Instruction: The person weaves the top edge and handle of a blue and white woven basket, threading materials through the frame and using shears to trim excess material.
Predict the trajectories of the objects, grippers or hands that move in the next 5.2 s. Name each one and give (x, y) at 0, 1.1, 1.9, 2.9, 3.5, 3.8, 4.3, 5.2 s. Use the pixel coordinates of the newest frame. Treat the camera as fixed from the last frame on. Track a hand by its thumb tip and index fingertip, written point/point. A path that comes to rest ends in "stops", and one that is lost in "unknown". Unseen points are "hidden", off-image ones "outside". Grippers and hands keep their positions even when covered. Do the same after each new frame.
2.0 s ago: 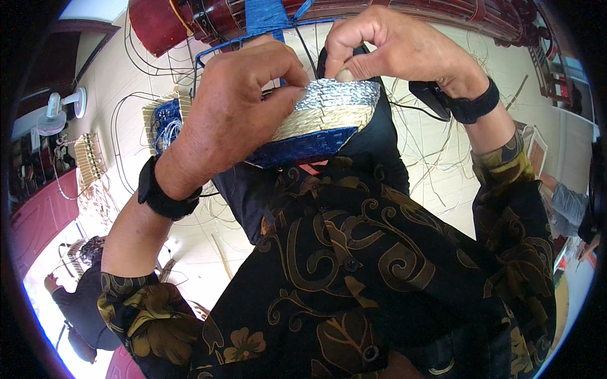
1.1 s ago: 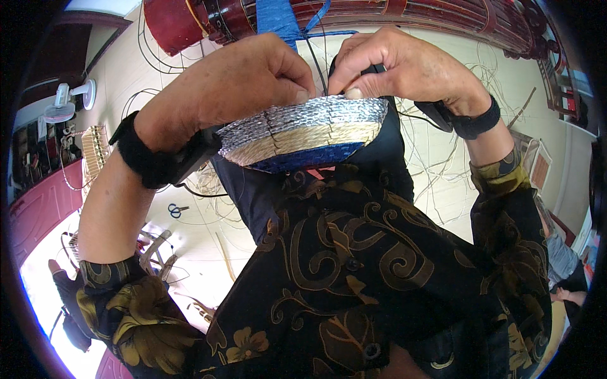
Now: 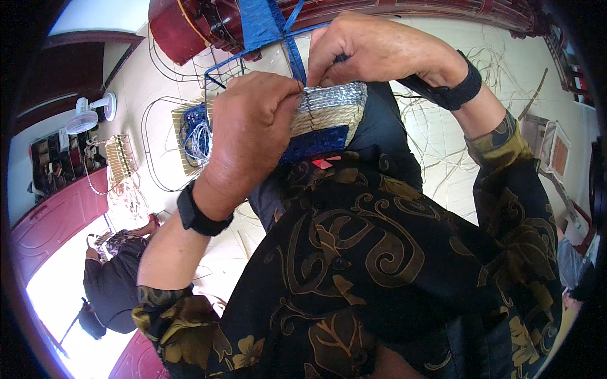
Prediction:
blue and white woven basket: (292, 99) (299, 103) (299, 103) (302, 108) (303, 107) (298, 102) stops
left hand: (300, 92)/(302, 86) (312, 85)/(313, 83) (309, 87)/(307, 86) (315, 90)/(314, 93) (304, 96)/(302, 90) (316, 81)/(311, 81) (292, 65)/(301, 63) (290, 104)/(279, 70)
right hand: (330, 78)/(319, 76) (340, 86)/(336, 77) (346, 88)/(357, 74) (345, 90)/(341, 85) (341, 90)/(350, 85) (336, 84)/(349, 80) (336, 88)/(344, 83) (338, 91)/(346, 84)

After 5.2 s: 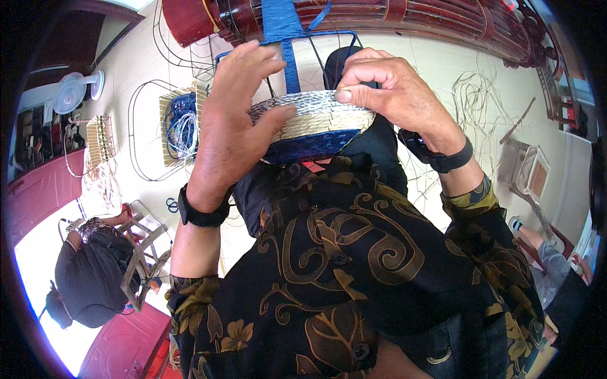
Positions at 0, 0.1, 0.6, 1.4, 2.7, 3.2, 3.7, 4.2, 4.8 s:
blue and white woven basket: (300, 100) (300, 99) (302, 102) (293, 94) (297, 98) (296, 97) (290, 90) (289, 93) (293, 101)
thin dark thread: hidden hidden hidden hidden (314, 66) (289, 60) (293, 50) (297, 40) hidden
left hand: (293, 98)/(290, 62) (292, 99)/(288, 66) (294, 102)/(291, 90) (314, 83)/(312, 79) (318, 79)/(318, 85) (317, 83)/(318, 87) (310, 85)/(312, 81) (313, 85)/(316, 82) (312, 100)/(315, 95)
right hand: (343, 93)/(349, 87) (344, 90)/(350, 84) (345, 92)/(350, 88) (335, 85)/(343, 81) (307, 46)/(318, 46) (294, 59)/(309, 50) (296, 62)/(299, 65) (310, 43)/(314, 38) (331, 82)/(311, 79)

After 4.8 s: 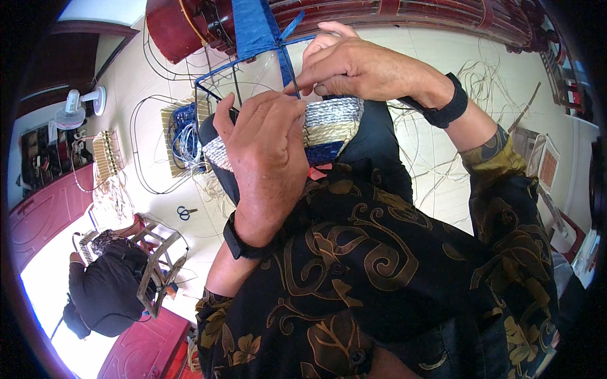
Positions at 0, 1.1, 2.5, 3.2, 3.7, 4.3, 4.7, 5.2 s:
blue and white woven basket: (286, 108) (285, 103) (285, 104) (285, 96) (290, 105) (280, 99) (283, 102) (297, 101)
thin dark thread: hidden (322, 89) (298, 37) (294, 74) (292, 72) (291, 69) (287, 51) (303, 57)
left hand: (304, 106)/(306, 101) (301, 85)/(302, 85) (308, 78)/(315, 76) (286, 56)/(285, 66) (314, 79)/(308, 87) (294, 67)/(292, 59) (318, 84)/(309, 76) (338, 84)/(336, 73)
right hand: (324, 85)/(303, 83) (351, 92)/(362, 83) (291, 57)/(281, 61) (323, 77)/(322, 70) (328, 80)/(338, 78) (312, 73)/(314, 64) (299, 53)/(294, 63) (313, 37)/(305, 49)

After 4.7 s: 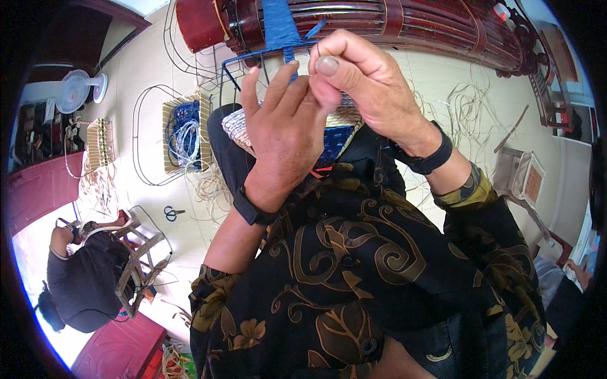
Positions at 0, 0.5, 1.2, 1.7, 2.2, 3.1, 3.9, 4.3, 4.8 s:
blue and white woven basket: (294, 106) (306, 108) (310, 106) (312, 108) (314, 110) (310, 109) (316, 118) stops
thin dark thread: (316, 55) (332, 62) (372, 71) (391, 72) (389, 80) (365, 78) (386, 74) (408, 83) (416, 76)
left hand: (329, 93)/(322, 84) (347, 95)/(347, 85) (252, 101)/(239, 84) (292, 102)/(294, 78) (309, 108)/(317, 90) (306, 107)/(306, 97) (305, 136)/(307, 96) (307, 146)/(320, 119) (315, 134)/(318, 102)
right hand: (329, 58)/(319, 67) (344, 45)/(334, 55) (344, 91)/(339, 85) (352, 92)/(344, 89) (349, 96)/(337, 90) (361, 90)/(357, 97) (378, 117)/(368, 120) (381, 121)/(375, 126) (389, 118)/(388, 122)

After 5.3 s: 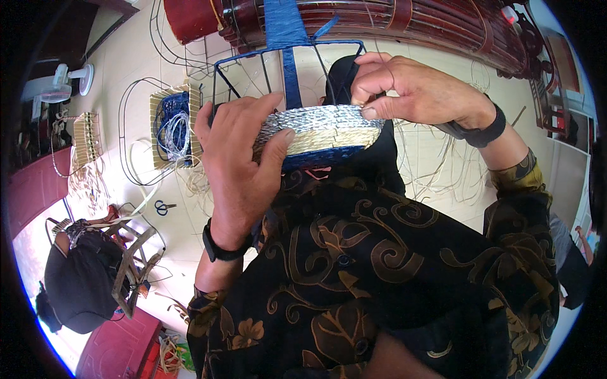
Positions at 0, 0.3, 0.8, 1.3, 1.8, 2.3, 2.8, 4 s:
blue and white woven basket: (302, 112) (296, 111) (291, 118) (301, 119) (302, 98) (304, 93) (314, 94) (310, 95)
thin dark thread: (387, 76) (363, 82) (384, 76) (400, 81) (377, 63) (333, 69) (351, 75) hidden
left hand: (291, 128)/(287, 92) (272, 116)/(277, 87) (238, 126)/(231, 102) (301, 115)/(303, 101) (308, 87)/(308, 76) (338, 73)/(337, 61) (360, 76)/(356, 69) (255, 84)/(238, 48)
right hand: (369, 110)/(369, 106) (358, 114)/(363, 106) (352, 120)/(331, 86) (342, 121)/(326, 105) (348, 89)/(333, 74) (367, 48)/(349, 54) (385, 63)/(370, 70) (345, 71)/(350, 74)

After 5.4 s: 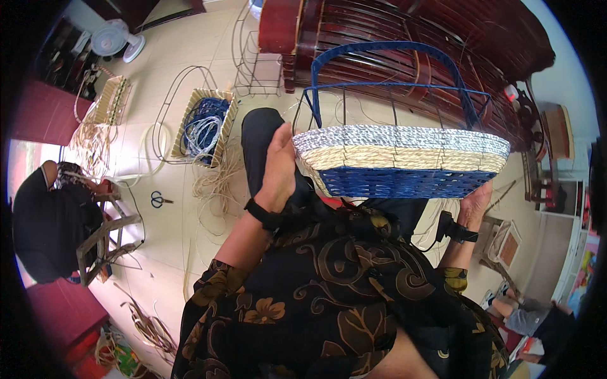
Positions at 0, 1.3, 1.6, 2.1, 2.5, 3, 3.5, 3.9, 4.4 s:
blue and white woven basket: (398, 147) (336, 135) (349, 140) (341, 144) (352, 138) (351, 139) (347, 128) stops
left hand: (301, 123)/(299, 114) (352, 140)/(351, 128) (347, 139)/(347, 134) (338, 140)/(347, 118) (231, 144)/(206, 106) (257, 197)/(202, 135) (301, 134)/(308, 118) (299, 143)/(309, 132) (312, 133)/(314, 126)
right hand: (490, 160)/(481, 147) (379, 148)/(367, 143) (376, 180)/(368, 187) (367, 122)/(381, 141) (441, 124)/(436, 148) (438, 136)/(426, 150) (426, 135)/(413, 146) (424, 141)/(416, 159) (378, 154)/(379, 136)

